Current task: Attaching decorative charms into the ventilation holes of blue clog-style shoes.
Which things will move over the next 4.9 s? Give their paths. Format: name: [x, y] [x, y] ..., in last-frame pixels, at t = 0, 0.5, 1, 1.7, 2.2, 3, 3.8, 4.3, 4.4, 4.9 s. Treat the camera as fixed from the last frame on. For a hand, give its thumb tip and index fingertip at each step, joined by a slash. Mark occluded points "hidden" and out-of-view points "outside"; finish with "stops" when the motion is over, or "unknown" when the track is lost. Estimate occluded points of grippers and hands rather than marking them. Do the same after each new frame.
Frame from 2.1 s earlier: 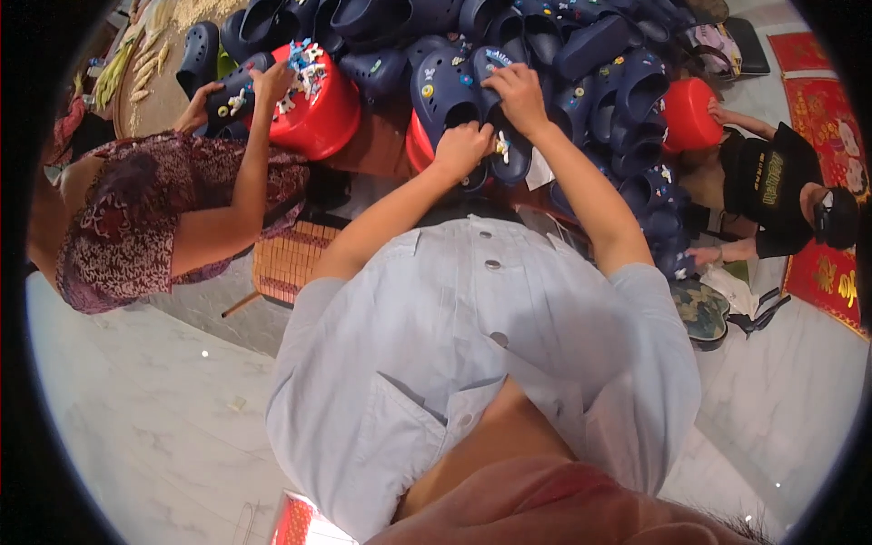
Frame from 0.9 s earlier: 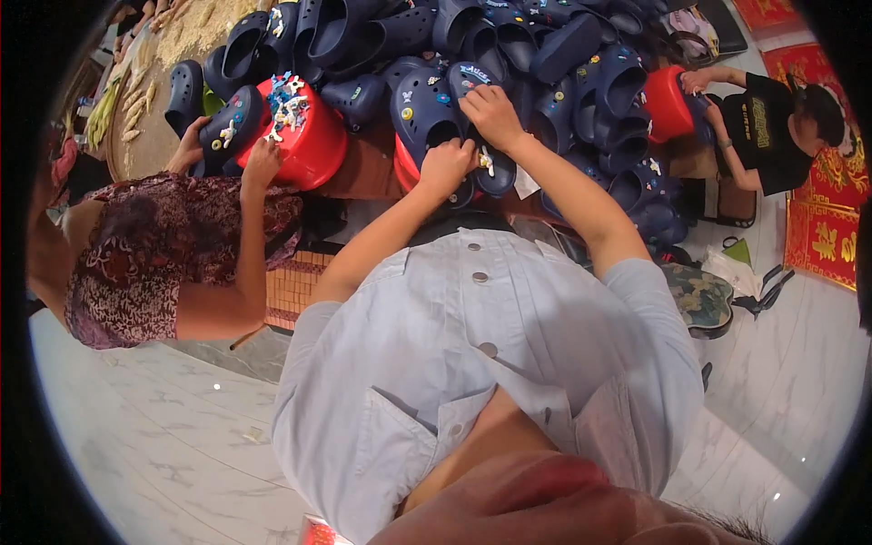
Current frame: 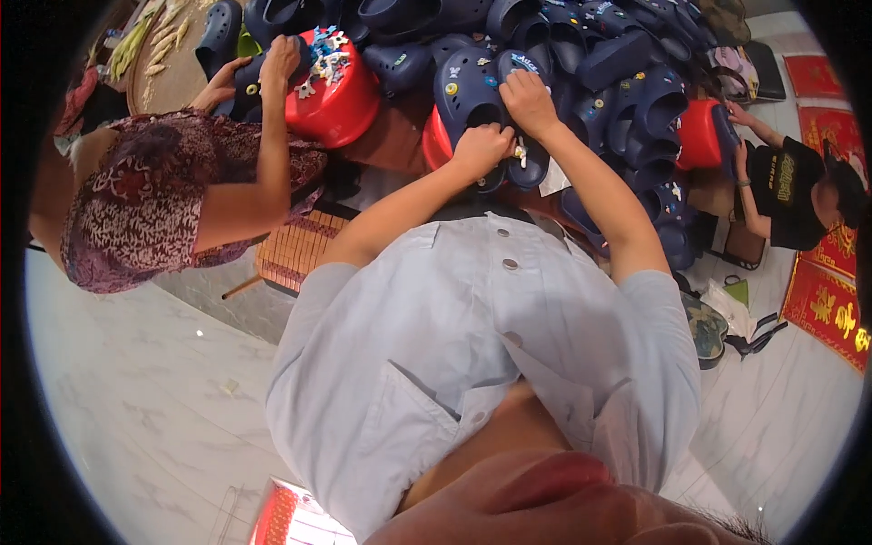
left hand: [514, 145]/[504, 139] [516, 143]/[506, 139] [517, 148]/[514, 135] [486, 175]/[500, 160] [461, 163]/[470, 151] [464, 161]/[475, 139] [460, 153]/[470, 132] stops
right hand: [507, 98]/[509, 96] [515, 99]/[514, 94] [524, 108]/[515, 88] [457, 342]/[427, 346] [419, 352]/[391, 358] [481, 176]/[477, 167] [501, 164]/[497, 152] [485, 183]/[484, 169] [490, 179]/[489, 166] [476, 182]/[474, 170]

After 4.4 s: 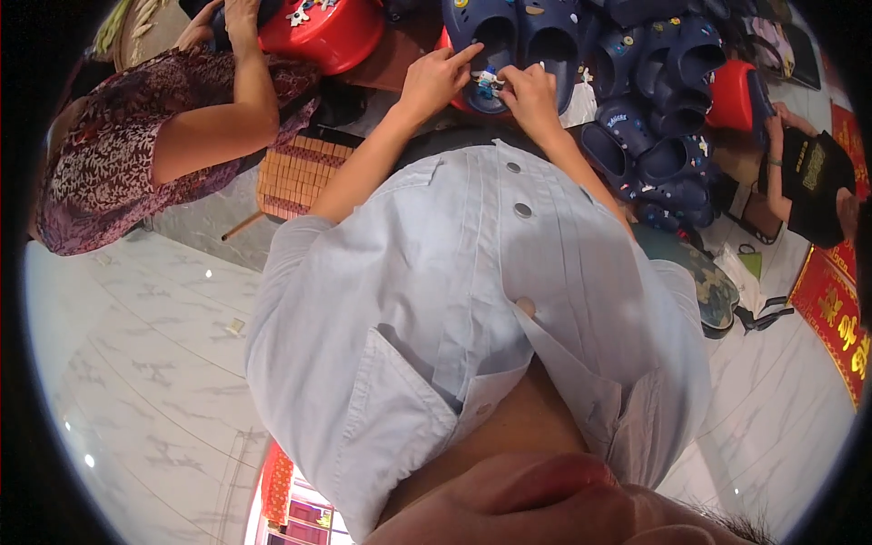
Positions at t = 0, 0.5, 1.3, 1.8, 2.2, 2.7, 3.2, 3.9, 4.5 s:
small blue charm: [488, 82] [480, 75] [486, 73] [490, 72] [535, 59] [567, 56] [592, 28] [575, 31] hidden
left hand: [469, 70]/[483, 49] [465, 70]/[479, 47] [453, 69]/[468, 47] [448, 70]/[468, 48] [465, 35]/[478, 13] [515, 40]/[515, 18] [522, 39]/[521, 21] stops
right hand: [500, 97]/[499, 83] [484, 100]/[483, 86] [470, 102]/[469, 94] [490, 87]/[488, 76] [535, 69]/[539, 58] [564, 64]/[570, 57] [589, 34]/[596, 27] [582, 47]/[577, 32] [572, 61]/[572, 34]

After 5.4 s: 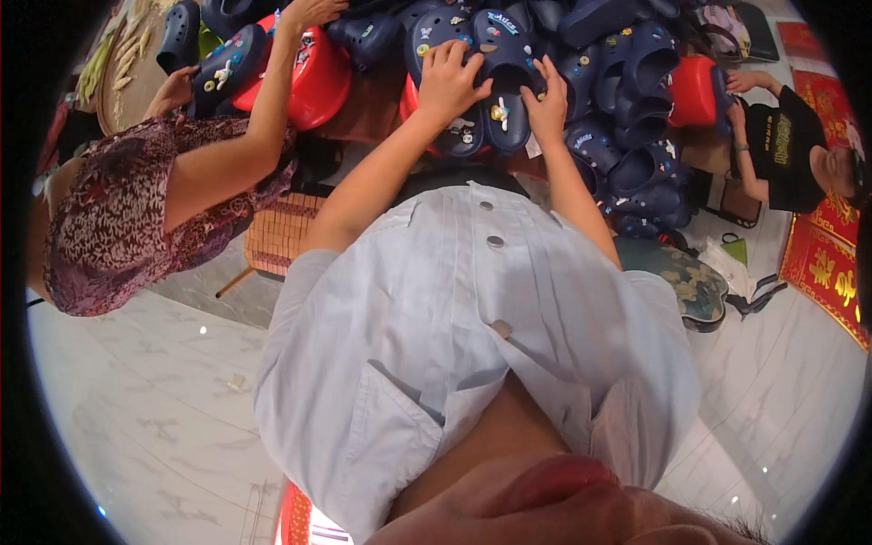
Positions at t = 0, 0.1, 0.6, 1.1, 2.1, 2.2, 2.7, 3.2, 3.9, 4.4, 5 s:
white and yellow charm: [500, 113] [500, 113] [500, 113] [498, 114] [400, 136] [400, 138] [398, 133] [458, 127] hidden hidden hidden
left hand: [488, 83]/[481, 58] [488, 83]/[481, 59] [489, 82]/[480, 60] [433, 59]/[431, 39] [391, 107]/[413, 121] [392, 109]/[413, 122] [389, 108]/[408, 112] [449, 101]/[466, 107] [467, 92]/[454, 111] [471, 102]/[448, 103] [476, 106]/[456, 103]
right hand: [523, 91]/[545, 59] [524, 91]/[549, 58] [526, 94]/[530, 69] [499, 120]/[497, 104] [453, 126]/[446, 116] [454, 128]/[444, 116] [444, 131]/[425, 111] [504, 89]/[507, 81] [511, 50]/[517, 46] [521, 55]/[520, 52] [517, 40]/[516, 50]

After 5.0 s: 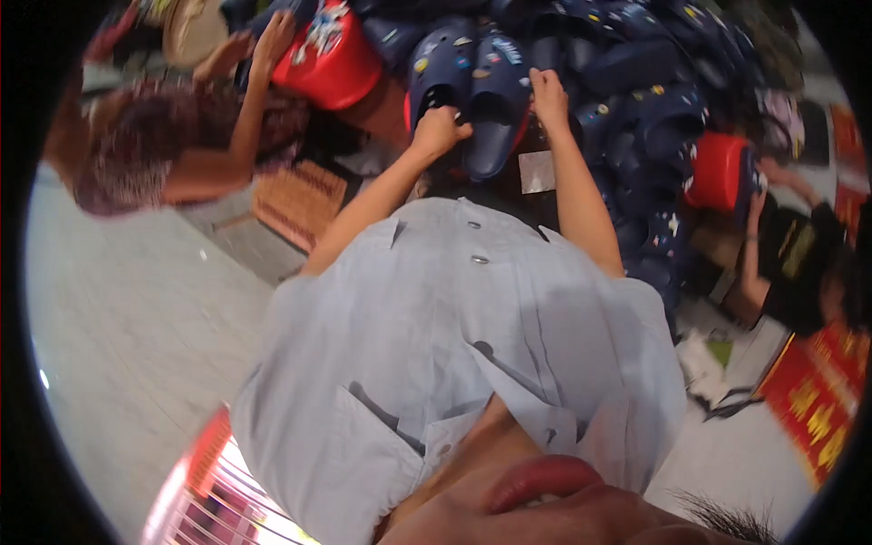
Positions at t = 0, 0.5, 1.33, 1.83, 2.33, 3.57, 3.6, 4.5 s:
blue lettering charm: [505, 49] [505, 49] [505, 49] [507, 46] [542, 55] hidden hidden [520, 47]
left hand: [472, 130]/[457, 123] [488, 134]/[481, 126] [480, 134]/[464, 126] stops
right hand: [531, 74]/[530, 84] [548, 75]/[551, 73] [549, 67]/[551, 70] [501, 51]/[523, 49] [544, 52]/[535, 55] [503, 56]/[505, 52] [505, 55]/[506, 53] [508, 50]/[506, 60]

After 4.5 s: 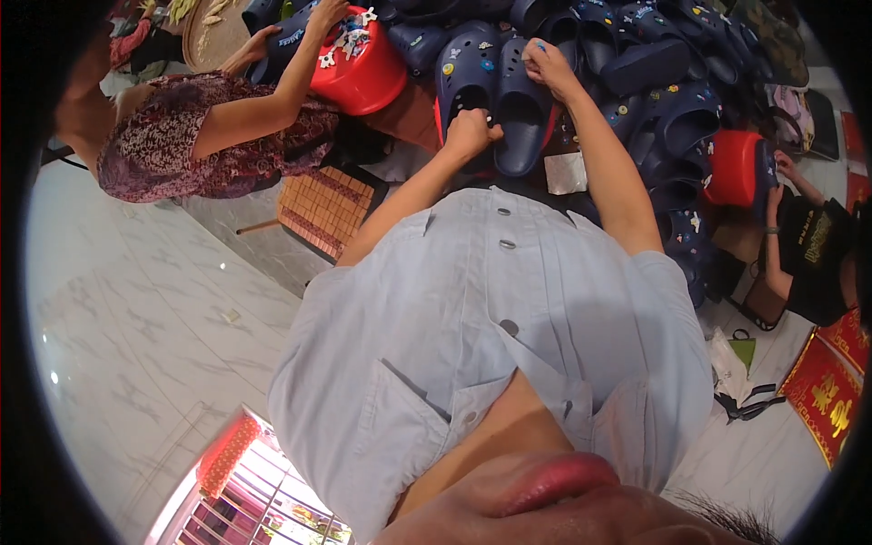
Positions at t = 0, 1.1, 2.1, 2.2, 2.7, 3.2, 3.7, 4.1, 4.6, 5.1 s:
white and yellow charm: hidden [496, 120] hidden hidden hidden hidden hidden hidden [566, 145] [566, 154]
blue lettering charm: [541, 46] [590, 85] [507, 138] [507, 139] [510, 132] [513, 131] [524, 155] hidden hidden hidden
left hand: [501, 130]/[486, 123] [497, 92]/[513, 104] [510, 110]/[524, 114] [511, 111]/[525, 116] [512, 103]/[528, 106] [515, 102]/[529, 106] [541, 134]/[545, 140] [582, 156]/[582, 147] [579, 142]/[592, 101] [453, 135]/[462, 119]
right hand: [528, 50]/[527, 60] [566, 77]/[564, 74] [522, 85]/[512, 73] [520, 85]/[509, 75] [515, 88]/[507, 78] [514, 79]/[505, 72] [573, 125]/[565, 119] [591, 121]/[562, 105] [584, 127]/[570, 120] [581, 145]/[572, 143]

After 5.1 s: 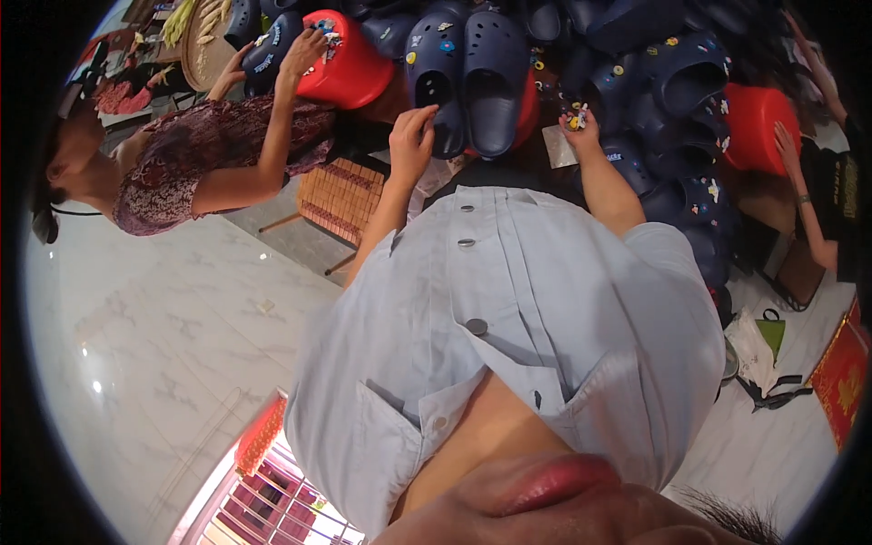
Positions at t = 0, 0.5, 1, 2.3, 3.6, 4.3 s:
left hand: [431, 124]/[436, 107] [446, 116]/[450, 97] [432, 66]/[426, 60] [403, 43]/[411, 39] [428, 36]/[424, 40] [425, 33]/[426, 46]
right hand: [588, 111]/[578, 109] [592, 101]/[579, 108] [593, 87]/[591, 86] [481, 4]/[485, 6] [455, 24]/[455, 18] [464, 38]/[464, 27]

